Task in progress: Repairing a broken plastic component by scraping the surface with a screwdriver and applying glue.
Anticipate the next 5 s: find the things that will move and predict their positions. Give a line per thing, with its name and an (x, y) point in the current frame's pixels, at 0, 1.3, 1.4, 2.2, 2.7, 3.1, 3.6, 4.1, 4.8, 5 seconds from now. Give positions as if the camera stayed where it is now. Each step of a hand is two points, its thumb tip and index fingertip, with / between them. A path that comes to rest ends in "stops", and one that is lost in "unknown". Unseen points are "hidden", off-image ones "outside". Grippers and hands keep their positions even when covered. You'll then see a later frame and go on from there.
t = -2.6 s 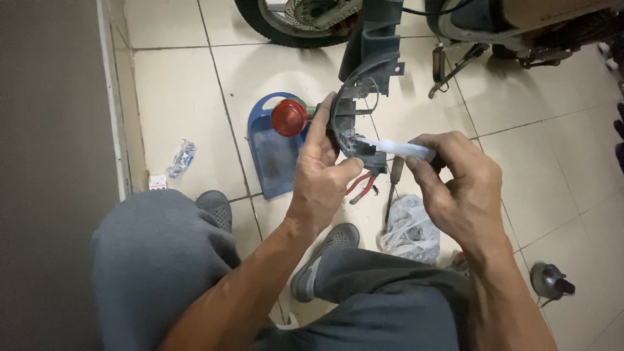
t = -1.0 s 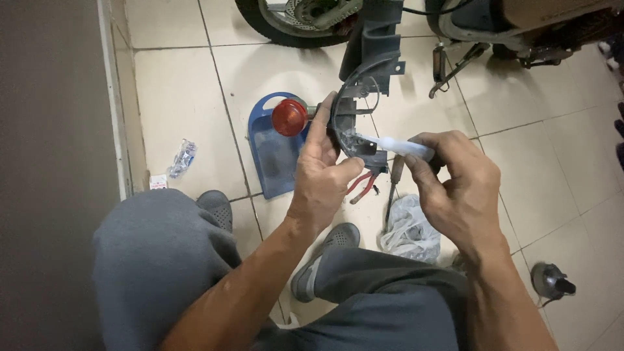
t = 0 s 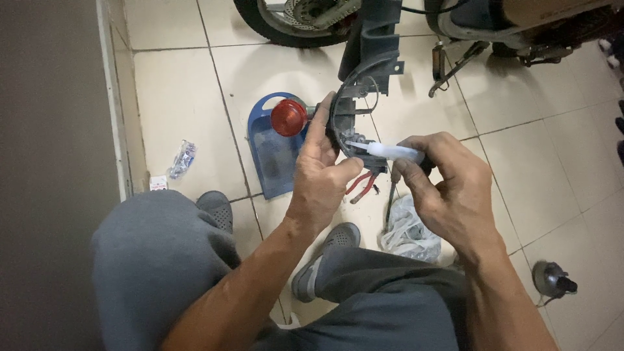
black plastic fairing with red signal light: (358, 82) (352, 82) (346, 75) (322, 65) (318, 75) (321, 73) (336, 57) outside outside outside
small white glue bottle: (395, 152) (468, 119) (472, 130) (410, 162) (398, 152) (394, 178) (392, 184) (368, 165) (360, 160) (361, 158)
left hand: (361, 163)/(333, 97) (347, 162)/(325, 93) (337, 160)/(320, 91) (300, 150)/(292, 80) (287, 163)/(281, 90) (290, 160)/(284, 88) (306, 138)/(317, 68) (278, 88)/(277, 13) (259, 65)/outside (263, 65)/outside
right hand: (398, 161)/(399, 154) (466, 136)/(473, 130) (465, 144)/(473, 142) (406, 172)/(407, 155) (395, 166)/(396, 154) (383, 189)/(388, 182) (378, 188)/(394, 196) (370, 176)/(365, 172) (357, 160)/(355, 163) (357, 159)/(356, 160)

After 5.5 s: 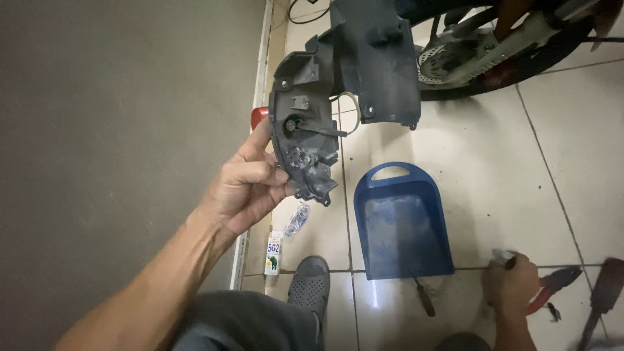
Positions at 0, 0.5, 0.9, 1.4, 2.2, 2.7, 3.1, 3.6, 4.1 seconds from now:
black plastic fairing with red signal light: (320, 93) (320, 88) (322, 92) (347, 87) (361, 102) (365, 118) (374, 125) (370, 125) (384, 145)
left hand: (282, 183)/(293, 113) (279, 183)/(290, 103) (275, 191)/(286, 114) (309, 208)/(307, 110) (335, 192)/(340, 110) (333, 169)/(352, 143) (329, 163)/(350, 141) (317, 151)/(334, 138) (326, 169)/(340, 161)
right hand: (496, 265)/(501, 259) (476, 306)/(494, 303) (461, 322)/(465, 313) (334, 292)/(383, 237) (339, 289)/(401, 239) (352, 285)/(411, 241) (364, 279)/(415, 236) (353, 308)/(403, 246) (383, 286)/(383, 251)

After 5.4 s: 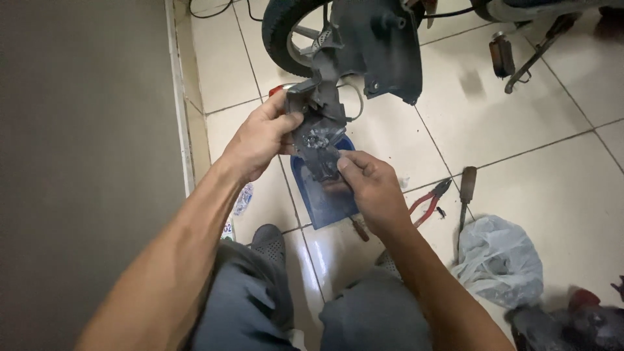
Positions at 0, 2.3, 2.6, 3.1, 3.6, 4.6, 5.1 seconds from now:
black plastic fairing with red signal light: (331, 88) (318, 144) (311, 125) (319, 123) (303, 121) stops
left hand: (301, 117)/(312, 101) (317, 150)/(324, 148) (292, 149)/(298, 148) (293, 149)/(310, 149) (283, 153)/(295, 153) (305, 158)/(299, 167) (305, 154)/(301, 163)
right hand: (344, 160)/(332, 159) (512, 261)/(507, 265) (502, 263)/(509, 273) (470, 221)/(475, 223) (313, 170)/(310, 171) (309, 162)/(309, 163) (312, 166)/(310, 164)

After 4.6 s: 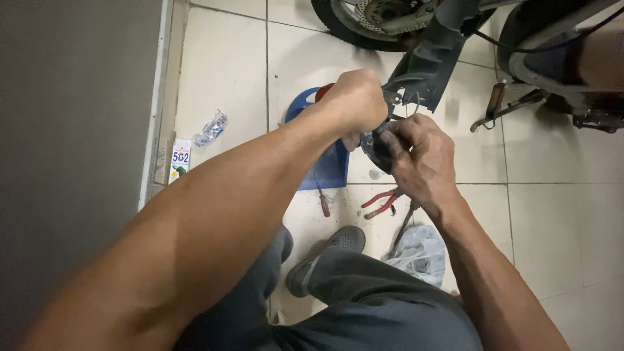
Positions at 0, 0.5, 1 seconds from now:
left hand: (377, 125)/(359, 131) (379, 121)/(367, 127) (365, 109)/(369, 128)

